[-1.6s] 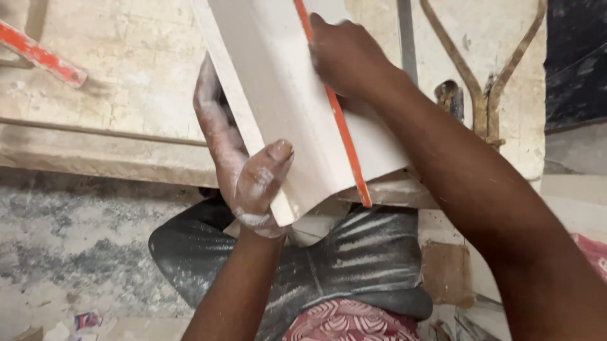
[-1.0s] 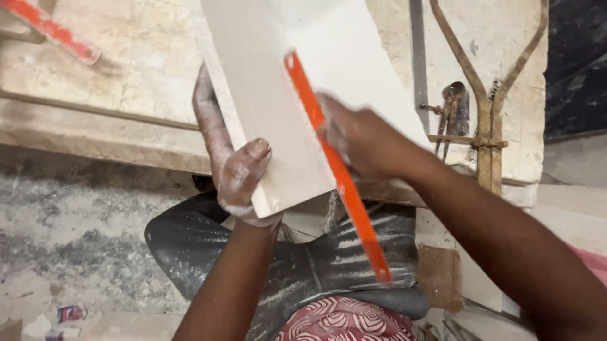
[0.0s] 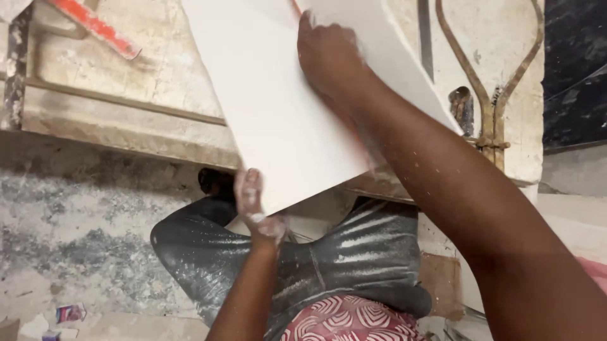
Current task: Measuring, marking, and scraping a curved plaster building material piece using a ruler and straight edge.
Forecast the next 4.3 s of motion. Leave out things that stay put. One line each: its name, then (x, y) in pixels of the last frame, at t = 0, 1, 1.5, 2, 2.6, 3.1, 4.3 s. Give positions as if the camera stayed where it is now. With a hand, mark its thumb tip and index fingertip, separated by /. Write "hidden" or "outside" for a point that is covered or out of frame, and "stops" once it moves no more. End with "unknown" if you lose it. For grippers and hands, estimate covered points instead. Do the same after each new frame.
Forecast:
curved white plaster piece: (308, 81) (317, 79) (326, 70) (310, 72) (312, 77) (334, 76) (301, 62)
orange hacksaw blade: (328, 78) (339, 135) (345, 167) (318, 134) (345, 242) (361, 223) (329, 84)
left hand: (280, 209)/(254, 177) (285, 171)/(306, 172) (289, 170)/(301, 164) (302, 210)/(267, 175) (258, 194)/(229, 181) (367, 231)/(342, 183) (320, 64)/(311, 45)
right hand: (314, 48)/(311, 10) (327, 50)/(321, 4) (317, 141)/(316, 108) (298, 93)/(291, 61) (318, 218)/(300, 174) (352, 181)/(352, 132) (366, 92)/(350, 85)

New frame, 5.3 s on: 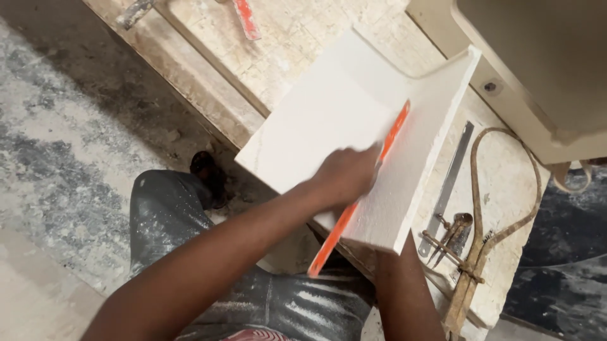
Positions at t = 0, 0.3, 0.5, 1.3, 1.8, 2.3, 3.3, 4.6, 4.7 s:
orange hacksaw blade: (361, 188) (351, 173) (363, 183) (358, 176) (348, 215) (351, 199) (350, 214) (364, 166) (363, 170)
left hand: (370, 166)/(373, 151) (362, 152)/(361, 133) (372, 162)/(372, 143) (369, 155)/(369, 141) (353, 192)/(360, 178) (361, 181)/(365, 157) (355, 190)/(358, 178) (376, 132)/(378, 130) (375, 137)/(378, 131)
right hand: (379, 205)/(368, 193) (394, 190)/(382, 179) (398, 184)/(386, 173) (364, 252)/(364, 253) (366, 253)/(379, 236) (359, 251)/(378, 241) (376, 260)/(382, 232) (364, 241)/(367, 242) (366, 239)/(367, 238)

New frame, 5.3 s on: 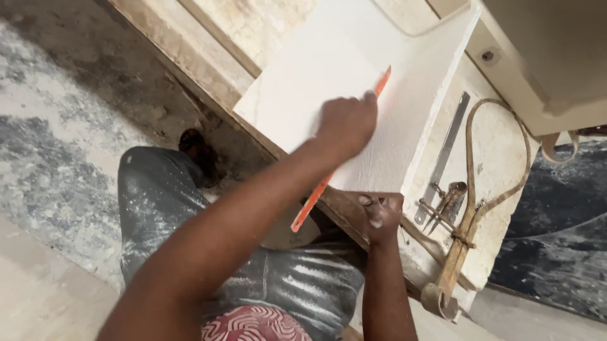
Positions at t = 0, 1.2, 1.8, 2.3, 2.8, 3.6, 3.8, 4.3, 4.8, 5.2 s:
curved white plaster piece: (366, 90) (353, 86) (357, 78) (362, 94) (372, 94) (365, 83) (361, 72) (367, 67) (338, 105) (333, 108)
orange hacksaw blade: (342, 150) (344, 148) (349, 186) (358, 192) (364, 185) (368, 182) (391, 196) (369, 179) (365, 118) (360, 135)
left hand: (365, 114)/(366, 100) (358, 117)/(363, 92) (371, 141)/(367, 119) (380, 149)/(375, 126) (384, 142)/(381, 120) (391, 130)/(384, 122) (409, 145)/(387, 116) (400, 121)/(400, 99) (400, 70)/(400, 44) (406, 84)/(410, 59)
right hand: (364, 195)/(371, 189) (353, 194)/(363, 185) (363, 188)/(371, 177) (366, 199)/(370, 209) (374, 190)/(372, 178) (358, 136)/(374, 124) (375, 137)/(395, 121) (393, 150)/(378, 133) (413, 113)/(389, 105) (408, 112)/(390, 101)

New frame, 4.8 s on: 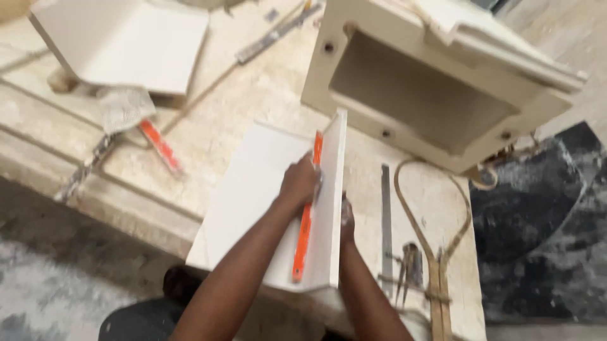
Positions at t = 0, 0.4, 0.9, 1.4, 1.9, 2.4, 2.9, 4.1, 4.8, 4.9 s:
curved white plaster piece: (285, 204) (285, 204) (288, 219) (299, 203) (307, 205) (305, 209) (296, 226) (282, 204) (276, 217) (275, 222)
orange hacksaw blade: (307, 207) (307, 223) (314, 205) (309, 203) (320, 194) (327, 183) (320, 194) (323, 202) (327, 204) (328, 208)
left hand: (315, 167)/(309, 148) (323, 176)/(320, 157) (330, 155)/(323, 142) (319, 156)/(311, 142) (320, 135)/(313, 124) (333, 127)/(325, 120) (332, 133)/(325, 118) (337, 142)/(327, 133) (340, 152)/(331, 142) (341, 154)/(330, 144)
right hand: (341, 188)/(322, 189) (342, 185)/(325, 182) (344, 139)/(337, 131) (335, 147)/(327, 141) (328, 148)/(316, 146) (330, 147)/(319, 145) (328, 145)/(317, 142) (351, 132)/(332, 133) (346, 142)/(330, 140) (346, 143)/(331, 140)

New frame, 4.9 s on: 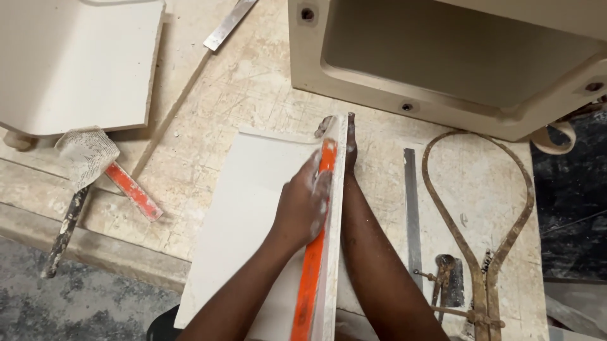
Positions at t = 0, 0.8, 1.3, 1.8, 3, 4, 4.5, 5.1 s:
curved white plaster piece: (275, 232) (296, 220) (307, 214) (309, 211) (293, 213) (279, 233) (278, 231) (276, 227)
orange hacksaw blade: (315, 246) (323, 257) (328, 257) (315, 248) (320, 261) (321, 229) (324, 234) (320, 263)
left hand: (329, 173)/(319, 150) (327, 177)/(318, 158) (339, 176)/(324, 152) (314, 174)/(303, 158) (318, 196)/(310, 180) (330, 165)/(322, 146) (334, 168)/(323, 145) (330, 197)/(321, 173)
right hand: (355, 122)/(334, 122) (349, 129)/(335, 129) (355, 142)/(342, 143) (341, 167)/(326, 170) (338, 153)/(320, 160) (352, 122)/(336, 117) (342, 123)/(334, 118) (340, 125)/(332, 121)

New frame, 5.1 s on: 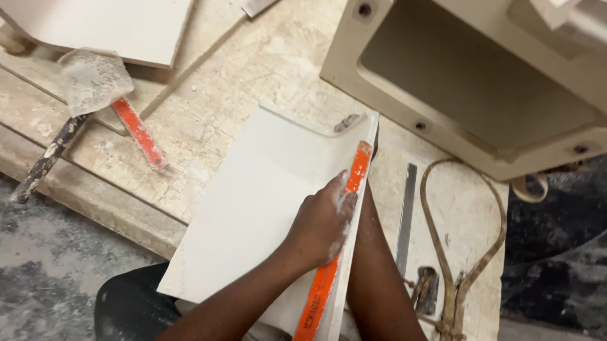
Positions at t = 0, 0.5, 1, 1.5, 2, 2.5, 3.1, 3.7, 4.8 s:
orange hacksaw blade: (331, 258) (320, 258) (318, 273) (284, 291) (289, 310) (291, 317) (291, 311) (287, 314) (317, 288)
steel ruler: (404, 232) (404, 232) (404, 232) (404, 232) (402, 242) (395, 235) (433, 182) (535, 291) (422, 262)
left hand: (354, 194)/(343, 171) (342, 195)/(326, 175) (341, 209)/(324, 189) (312, 238)/(300, 215) (307, 267)/(305, 244) (293, 279)/(292, 262) (295, 282)/(292, 269) (292, 289)/(293, 276) (358, 231)/(352, 214)
right hand: (358, 129)/(349, 124) (369, 126)/(358, 114) (368, 118)/(358, 105) (367, 180)/(367, 171) (392, 249)/(408, 248) (388, 244)/(400, 245) (436, 211)/(442, 211) (557, 301)/(548, 286) (414, 279)/(411, 245)

